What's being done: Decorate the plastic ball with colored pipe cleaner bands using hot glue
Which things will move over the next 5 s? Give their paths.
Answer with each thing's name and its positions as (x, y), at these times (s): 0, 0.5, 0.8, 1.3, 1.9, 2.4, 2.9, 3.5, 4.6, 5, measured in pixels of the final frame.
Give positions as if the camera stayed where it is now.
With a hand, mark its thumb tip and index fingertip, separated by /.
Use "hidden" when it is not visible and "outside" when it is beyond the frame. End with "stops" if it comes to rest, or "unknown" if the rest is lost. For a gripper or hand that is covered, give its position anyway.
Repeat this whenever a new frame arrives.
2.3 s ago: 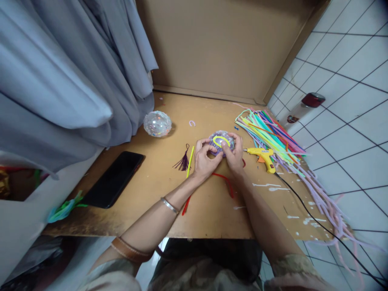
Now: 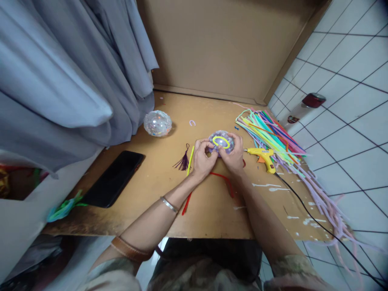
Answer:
left hand: (214, 150)/(214, 149) (213, 147)/(211, 146) (212, 149)/(212, 137) (215, 149)/(216, 136) stops

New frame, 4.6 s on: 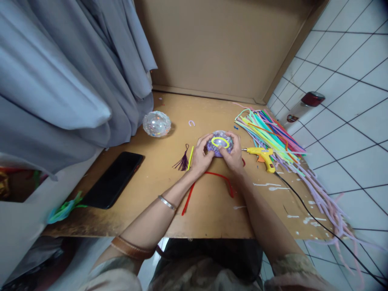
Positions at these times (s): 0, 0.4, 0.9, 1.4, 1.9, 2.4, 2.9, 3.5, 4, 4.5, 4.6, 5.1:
left hand: (212, 151)/(214, 137) (216, 148)/(214, 136) (216, 148)/(214, 136) (216, 148)/(214, 136) (212, 149)/(215, 136) (211, 144)/(213, 136) (211, 143)/(213, 136) (210, 142)/(211, 136) (210, 142)/(210, 136) (212, 146)/(211, 136) (213, 149)/(211, 135) (217, 154)/(210, 135)
right hand: (219, 146)/(225, 135) (219, 146)/(225, 135) (220, 147)/(226, 135) (223, 144)/(225, 135) (230, 140)/(226, 135) (244, 138)/(237, 141) (237, 139)/(236, 143) (239, 139)/(239, 141) (240, 138)/(234, 139) (236, 139)/(235, 140) (233, 139)/(233, 133) (230, 138)/(228, 132)

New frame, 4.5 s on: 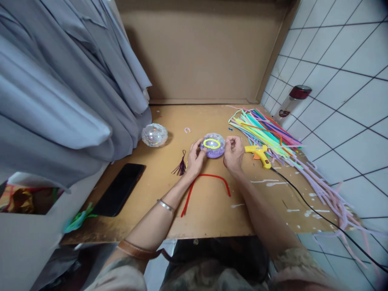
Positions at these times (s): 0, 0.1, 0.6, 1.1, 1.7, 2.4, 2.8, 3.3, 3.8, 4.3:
clear plastic ball with purple and yellow pipe cleaner bands: (213, 145) (213, 146) (212, 145) (215, 146) (210, 147) (198, 138) (199, 138) (202, 135) stops
left hand: (205, 149)/(204, 140) (207, 152)/(205, 139) (212, 156)/(204, 139) (204, 144)/(206, 143) (203, 141)/(206, 139) (182, 135)/(196, 131) (188, 134)/(196, 130) (193, 132)/(197, 128) (196, 134)/(195, 128) (196, 133)/(193, 128)
right hand: (228, 140)/(226, 140) (224, 140)/(224, 135) (222, 140)/(220, 134) (226, 137)/(221, 134) (224, 138)/(218, 131) unknown

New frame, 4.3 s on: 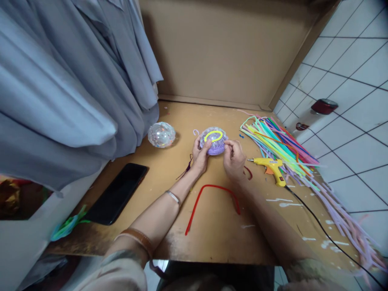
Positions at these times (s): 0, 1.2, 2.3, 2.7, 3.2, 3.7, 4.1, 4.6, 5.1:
left hand: (210, 140)/(205, 133) (213, 142)/(204, 134) (211, 141)/(203, 134) (212, 141)/(203, 134) (216, 143)/(201, 132) (214, 142)/(202, 133) (215, 142)/(199, 131) (218, 143)/(201, 132) (214, 142)/(199, 132)
right hand: (227, 146)/(222, 145) (220, 149)/(217, 151) (222, 149)/(221, 149) (219, 150)/(217, 152) (221, 150)/(219, 153) (222, 150)/(219, 151) (220, 150)/(217, 151) (222, 151)/(220, 153) (220, 150)/(218, 150)

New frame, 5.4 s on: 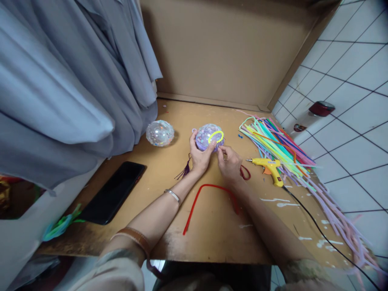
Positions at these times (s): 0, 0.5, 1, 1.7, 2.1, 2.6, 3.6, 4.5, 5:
clear plastic ball with purple and yellow pipe cleaner bands: (210, 138) (212, 139) (213, 140) (213, 140) (213, 140) (213, 140) (214, 140) (216, 142) (219, 144)
right hand: (219, 149)/(217, 150) (221, 149)/(219, 150) (221, 148)/(219, 148) (223, 148)/(221, 147) (225, 147)/(222, 144) (228, 147)/(223, 152) (224, 149)/(217, 142) (227, 141)/(233, 130) (226, 139)/(226, 132)

